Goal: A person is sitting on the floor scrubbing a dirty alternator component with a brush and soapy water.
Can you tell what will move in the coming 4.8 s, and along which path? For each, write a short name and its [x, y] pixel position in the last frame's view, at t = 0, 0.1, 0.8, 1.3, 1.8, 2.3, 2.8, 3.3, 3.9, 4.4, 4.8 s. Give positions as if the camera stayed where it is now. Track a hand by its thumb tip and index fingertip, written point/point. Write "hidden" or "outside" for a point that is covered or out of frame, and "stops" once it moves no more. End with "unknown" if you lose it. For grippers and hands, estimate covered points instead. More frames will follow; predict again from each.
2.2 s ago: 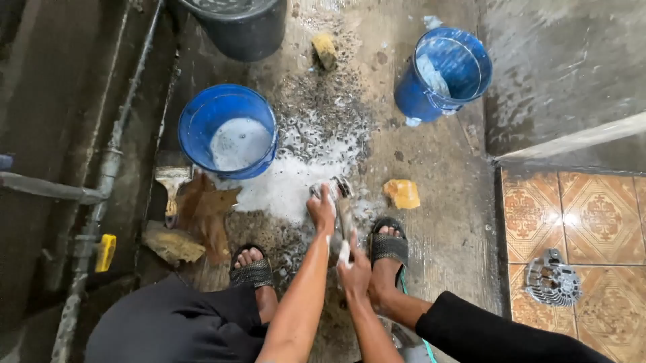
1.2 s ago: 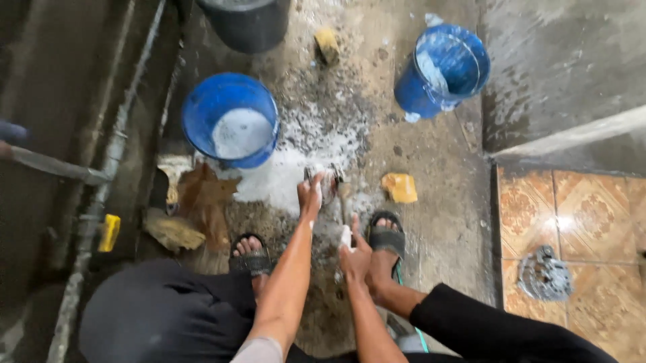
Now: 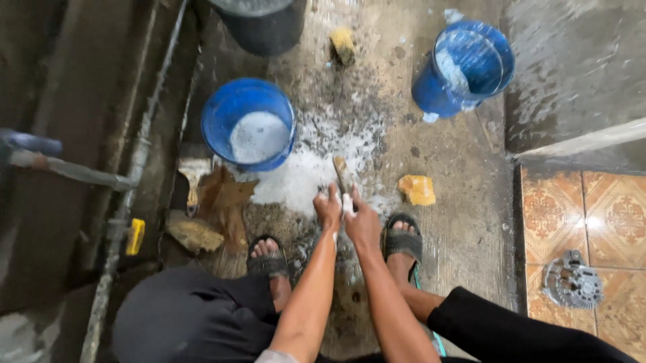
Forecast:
wooden-handled wire brush: [342, 176] [347, 197] [350, 208] [349, 178] [354, 201] [356, 211] [355, 189] [360, 214] [354, 200] [353, 184] [350, 192]
round alternator stator with copper windings: [332, 192] [333, 193] [339, 190] [334, 186] [339, 181] [340, 185] [338, 185] [343, 183] [341, 184] [338, 185] [334, 185]
right hand: [348, 208]/[353, 191] [345, 237]/[357, 208] [352, 253]/[361, 224] [350, 214]/[357, 193] [352, 232]/[358, 219] [349, 238]/[357, 226] [352, 218]/[359, 206] [359, 241]/[367, 224] [349, 227]/[358, 211] [353, 218]/[359, 198] [348, 224]/[353, 204]

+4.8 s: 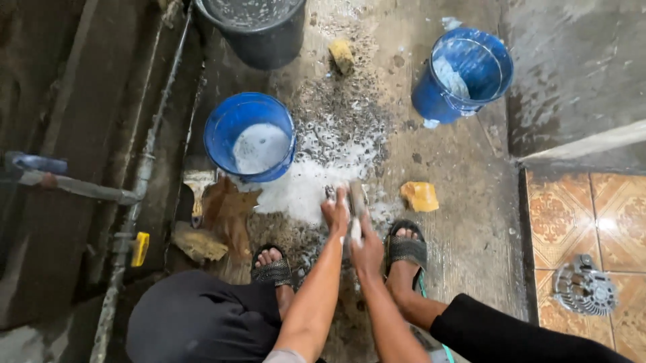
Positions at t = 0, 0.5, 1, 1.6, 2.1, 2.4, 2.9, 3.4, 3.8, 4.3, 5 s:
wooden-handled wire brush: [357, 201] [379, 214] [352, 192] [269, 107] [264, 128] [262, 140] [365, 198] [362, 192] [361, 196] [362, 178] [370, 204]
round alternator stator with copper windings: [342, 194] [347, 193] [341, 187] [325, 184] [345, 163] [332, 175] [340, 187] [342, 192] [340, 192] [342, 193] [350, 195]
left hand: [340, 189]/[346, 204] [331, 185]/[340, 195] [337, 185]/[326, 183] [339, 197]/[334, 171] [331, 175]/[319, 148] [347, 193]/[336, 163] [348, 203]/[334, 166] [345, 212]/[341, 171] [340, 212]/[344, 172] [341, 218]/[345, 176] [345, 210]/[352, 180]
right hand: [355, 232]/[360, 212] [373, 238]/[380, 226] [367, 199]/[377, 194] [292, 144]/[292, 128] [277, 147]/[282, 145] [292, 143]/[277, 144] [363, 235]/[366, 216] [359, 229]/[365, 205] [360, 234]/[368, 206] [363, 198]/[367, 191] [369, 238]/[376, 219]

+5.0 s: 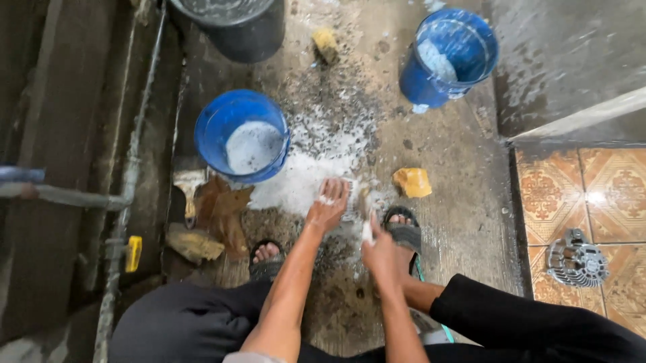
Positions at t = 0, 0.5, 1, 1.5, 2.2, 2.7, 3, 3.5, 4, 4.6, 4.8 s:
wooden-handled wire brush: [364, 207] [364, 212] [362, 206] [360, 196] [383, 193] [352, 181] [356, 181] [346, 181] [365, 194] [354, 199] [347, 165]
round alternator stator with copper windings: [343, 198] [342, 205] [341, 202] [342, 203] [344, 204] [331, 199] [331, 196] [332, 199] [326, 188] [333, 185] [332, 182]
left hand: [339, 213]/[345, 183] [346, 204]/[349, 189] [341, 207]/[348, 190] [344, 205]/[348, 191] [340, 234]/[346, 186] [337, 227]/[322, 192] [336, 223]/[325, 187] [338, 232]/[320, 191] [331, 213]/[323, 165] [328, 206]/[327, 165] [337, 184]/[330, 164]
right hand: [365, 242]/[372, 221] [373, 245]/[372, 221] [367, 240]/[370, 218] [364, 222]/[365, 213] [373, 218]/[382, 209] [346, 214]/[355, 196] [350, 211]/[345, 200] [345, 218]/[355, 195] [364, 232]/[365, 211] [358, 236]/[364, 208] [353, 187]/[356, 171]

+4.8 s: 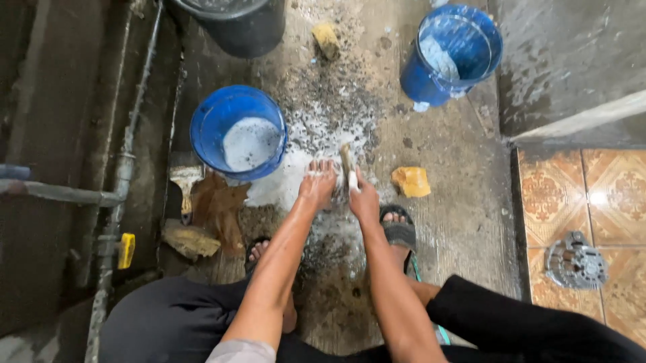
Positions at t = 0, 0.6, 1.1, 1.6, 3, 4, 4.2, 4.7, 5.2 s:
wooden-handled wire brush: [347, 163] [353, 196] [349, 196] [349, 197] [355, 183] [347, 193] [344, 170] [339, 180] [339, 195]
round alternator stator with copper windings: [331, 180] [331, 185] [327, 191] [328, 195] [328, 202] [330, 185] [330, 188] [324, 193] [320, 199]
left hand: [336, 183]/[330, 162] [323, 196]/[332, 167] [327, 188]/[331, 173] [327, 193]/[331, 179] [328, 233]/[320, 193] [329, 211]/[326, 166] [331, 216]/[327, 168] [328, 215]/[325, 176] [326, 205]/[328, 186]
right hand: [353, 186]/[356, 169] [354, 235]/[361, 208] [350, 226]/[356, 210] [351, 230]/[353, 211] [340, 219]/[362, 195] [347, 221]/[353, 202] [350, 198]/[351, 174] [345, 210]/[347, 190] [349, 226]/[344, 214]

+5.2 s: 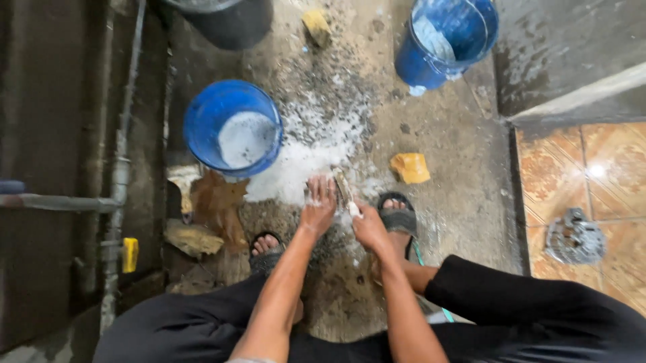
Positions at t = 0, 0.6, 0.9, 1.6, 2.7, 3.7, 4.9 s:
wooden-handled wire brush: [343, 189] [345, 174] [351, 199] [351, 185] [354, 184] [351, 169] [321, 202]
round alternator stator with copper windings: [324, 194] [330, 195] [330, 198] [325, 188] [328, 176] [332, 175] [327, 174]
left hand: [330, 199]/[331, 180] [330, 204]/[336, 185] [330, 208]/[337, 188] [333, 182]/[313, 175] [320, 162]/[319, 180] [326, 161]/[321, 181] [335, 163]/[300, 175]
right hand: [355, 221]/[349, 208] [354, 194]/[349, 185] [357, 231]/[358, 215] [361, 207]/[357, 202] [356, 209]/[354, 195] [349, 196]/[352, 184] [335, 218]/[331, 209]

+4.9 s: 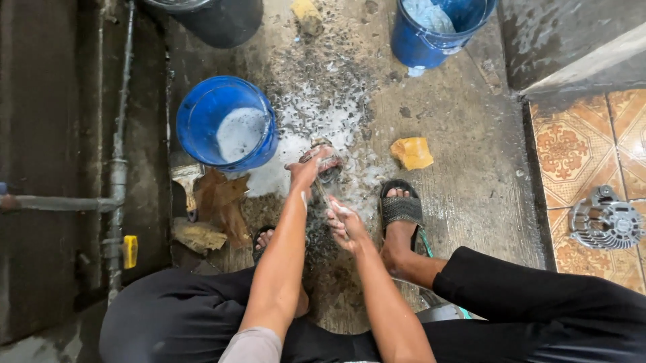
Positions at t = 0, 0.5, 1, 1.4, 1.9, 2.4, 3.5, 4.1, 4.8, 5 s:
wooden-handled wire brush: [320, 189] [328, 188] [327, 189] [339, 182] [344, 181] [348, 178] [344, 174] [342, 181] [323, 184] [344, 167]
round alternator stator with copper windings: [323, 160] [331, 158] [333, 160] [329, 158] [335, 154] [335, 153] [335, 149] [334, 152] [324, 151] [326, 152]
left hand: [328, 148]/[298, 164] [335, 141]/[298, 162] [341, 145]/[297, 161] [336, 144]/[295, 158] [343, 146]/[300, 157] [345, 144]/[302, 155] [345, 139]/[300, 151] [337, 170]/[320, 150] [330, 151]/[326, 139] [335, 150]/[330, 140]
right hand: [334, 204]/[332, 195] [332, 202]/[335, 193] [331, 201]/[333, 194] [345, 205]/[344, 182] [349, 199]/[349, 181] [360, 201]/[354, 179] [347, 191]/[349, 181] [348, 189]/[345, 192] [335, 194]/[334, 200] [361, 194]/[355, 171]

